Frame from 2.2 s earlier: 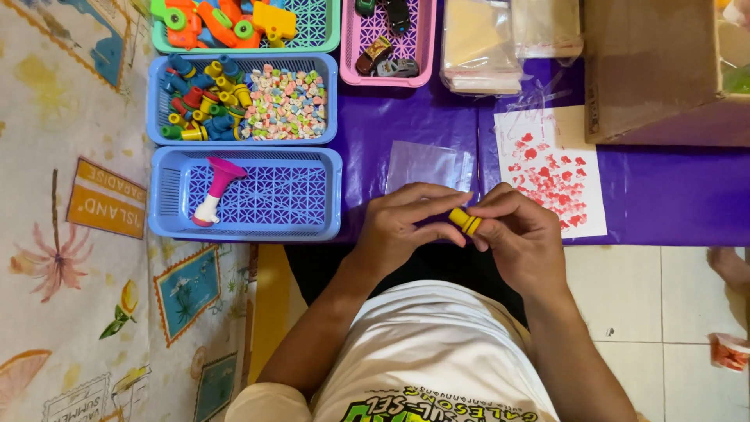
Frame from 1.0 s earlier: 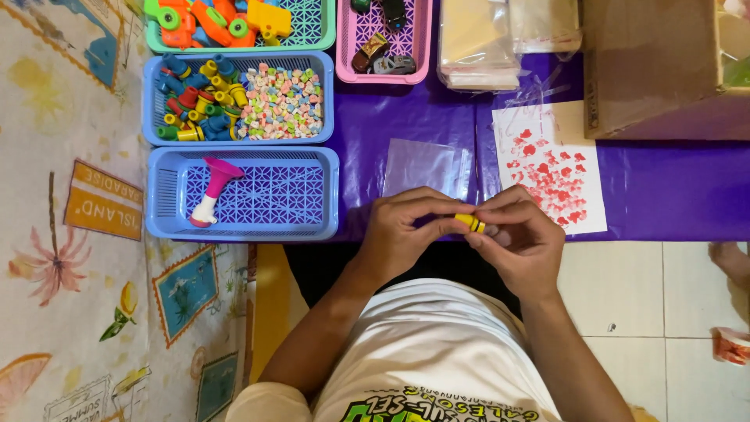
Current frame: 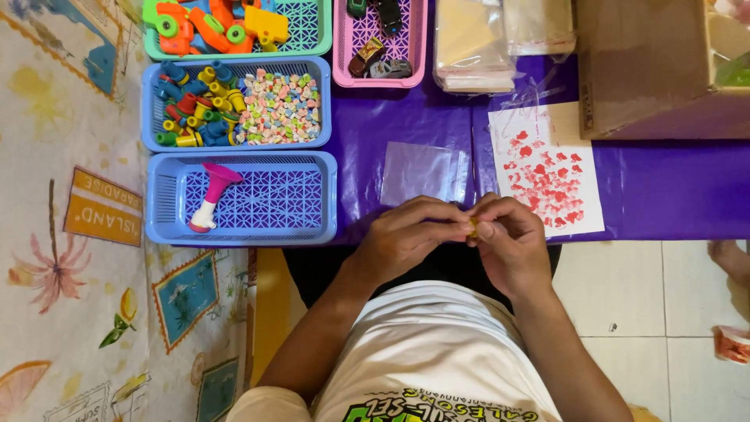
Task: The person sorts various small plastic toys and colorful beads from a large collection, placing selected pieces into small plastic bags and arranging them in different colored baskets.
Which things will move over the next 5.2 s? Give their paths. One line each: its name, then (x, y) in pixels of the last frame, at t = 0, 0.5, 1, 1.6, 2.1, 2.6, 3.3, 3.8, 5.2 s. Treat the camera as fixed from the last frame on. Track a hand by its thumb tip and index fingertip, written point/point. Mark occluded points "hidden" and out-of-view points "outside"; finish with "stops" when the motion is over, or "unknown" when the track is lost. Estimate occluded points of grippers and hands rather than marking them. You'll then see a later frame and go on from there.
yellow toy stamp: (472, 229) (465, 221) (468, 220) (464, 222) (456, 230) (448, 228) (463, 240) (435, 201) (411, 120)
left hand: (466, 230)/(472, 230) (461, 226)/(460, 213) (459, 232)/(454, 205) (456, 228)/(464, 224) (465, 240)/(461, 220) (459, 243)/(457, 218) (466, 251)/(468, 228) (438, 210)/(431, 194) (260, 196)/(255, 209)
right hand: (479, 224)/(479, 220) (465, 228)/(475, 209) (473, 224)/(476, 208) (470, 223)/(471, 206) (478, 216)/(460, 219) (470, 215)/(442, 217) (477, 214)/(446, 238) (472, 199)/(442, 244) (319, 243)/(304, 230)

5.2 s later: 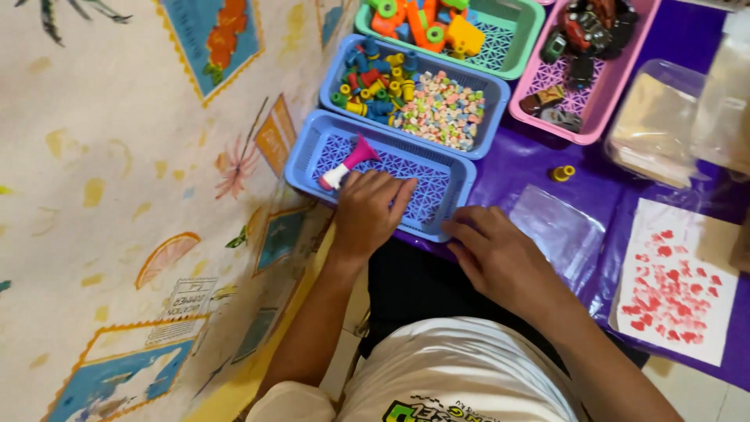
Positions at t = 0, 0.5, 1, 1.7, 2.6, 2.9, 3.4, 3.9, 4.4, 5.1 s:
blue toy stamp: hidden hidden (397, 102) (574, 251) (586, 270) (576, 268) (572, 267) (582, 261) (579, 273) (587, 280)
blue stamp cap: hidden hidden hidden (579, 254) (589, 269) (578, 269) (579, 269) (595, 268) (590, 278) (591, 278)
left hand: (417, 182)/(404, 191) (378, 133)/(371, 116) (380, 120)/(379, 96) (580, 260)/(586, 241) (586, 270)/(594, 260) (576, 269)/(585, 253) (578, 271)/(589, 257) (581, 275)/(594, 248) (577, 276)/(578, 263) (602, 286)/(618, 277)
right hand: (452, 247)/(446, 229) (391, 106)/(386, 97) (410, 112)/(407, 95) (568, 265)/(589, 245) (573, 270)/(599, 276) (594, 265)/(592, 271) (586, 264)/(584, 265) (580, 275)/(601, 255) (573, 283)/(596, 263) (592, 281)/(587, 273)

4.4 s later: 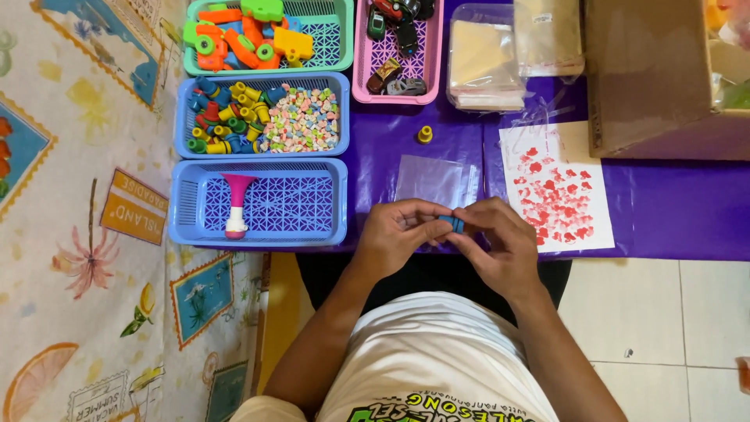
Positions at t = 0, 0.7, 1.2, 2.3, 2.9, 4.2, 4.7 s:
left hand: (448, 227)/(448, 214) (458, 229)/(463, 217) (446, 222)/(448, 205) (458, 226)/(461, 199) (450, 214)/(449, 193) (449, 219)/(455, 211) (456, 227)/(453, 207)
right hand: (446, 234)/(455, 210) (469, 223)/(466, 218) (447, 226)/(458, 211) (481, 209)/(479, 208) (460, 224)/(469, 205) (460, 216)/(459, 203) (467, 223)/(453, 212)

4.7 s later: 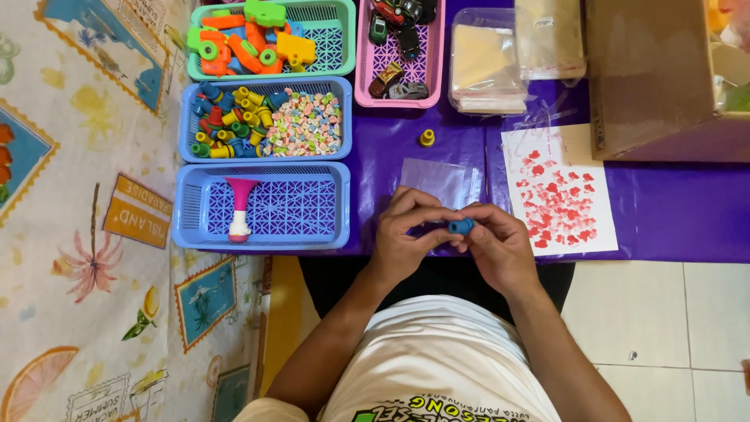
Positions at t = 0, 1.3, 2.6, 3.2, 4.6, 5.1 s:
blue toy stamp: (459, 226) (465, 239) (475, 250) (457, 228) (458, 230) (420, 205)
blue stamp cap: (468, 224) hidden hidden (472, 228) (480, 225) (456, 201)
left hand: (461, 231)/(457, 211) (478, 250)/(477, 228) (476, 255)/(474, 235) (456, 238)/(454, 218) (460, 236)/(458, 219) (424, 217)/(415, 197)
right hand: (471, 227)/(456, 216) (472, 236)/(453, 223) (490, 230)/(461, 242) (478, 238)/(478, 215) (489, 222)/(477, 212) (448, 209)/(460, 193)

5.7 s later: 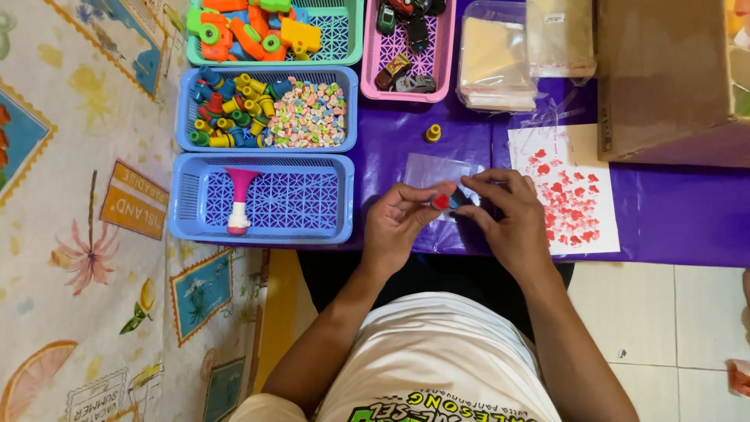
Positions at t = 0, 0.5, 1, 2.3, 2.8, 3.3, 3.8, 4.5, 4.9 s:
blue toy stamp: (441, 202) (503, 225) (634, 239) (630, 191) (628, 189) (620, 190) (636, 191) (625, 203) (523, 196)
left hand: (446, 207)/(440, 193) (503, 236)/(499, 214) (571, 237)/(584, 186) (556, 241)/(565, 201) (556, 239)/(565, 199) (556, 237)/(564, 201) (553, 238)/(562, 200) (555, 226)/(573, 196) (456, 215)/(456, 189)
right hand: (456, 208)/(462, 178) (506, 230)/(507, 212) (640, 237)/(650, 228) (635, 190)/(639, 183) (637, 188)/(638, 179) (628, 192)/(625, 185) (645, 193)/(654, 177) (635, 211)/(633, 195) (534, 205)/(535, 192)

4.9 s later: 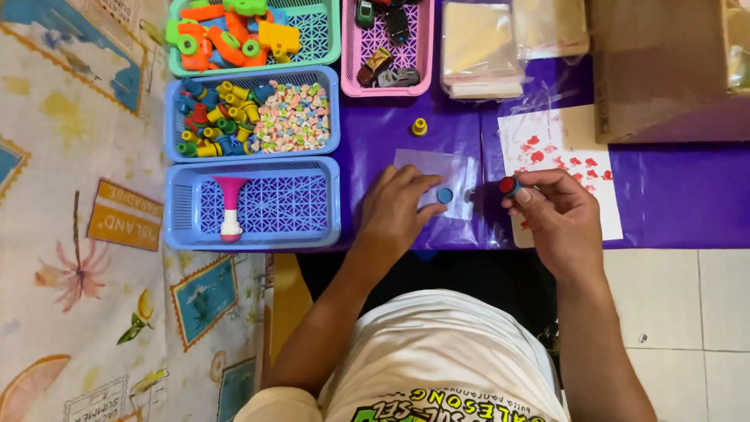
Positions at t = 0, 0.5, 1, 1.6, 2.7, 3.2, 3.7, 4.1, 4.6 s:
blue toy stamp: (510, 186) (478, 193) (452, 201) (407, 206) hidden hidden hidden hidden hidden
blue stamp cap: (444, 195) (446, 187) (450, 199) (409, 205) hidden hidden hidden hidden hidden
red toy stamp with green cap: hidden hidden hidden hidden hidden hidden (178, 112) (279, 164) (414, 212)
left hand: (442, 210)/(440, 183) (450, 198)/(451, 173) (446, 204)/(449, 185) (408, 215)/(399, 188) (181, 182)/(164, 167) (158, 173)/(140, 152) (172, 163)/(146, 142) (281, 180)/(257, 151) (416, 216)/(411, 202)
right hand: (522, 196)/(522, 182) (486, 201)/(488, 186) (458, 204)/(463, 190) (414, 213)/(419, 199) (218, 148)/(194, 123) (198, 109)/(182, 105) (177, 117)/(171, 101) (300, 168)/(299, 160) (413, 226)/(426, 194)

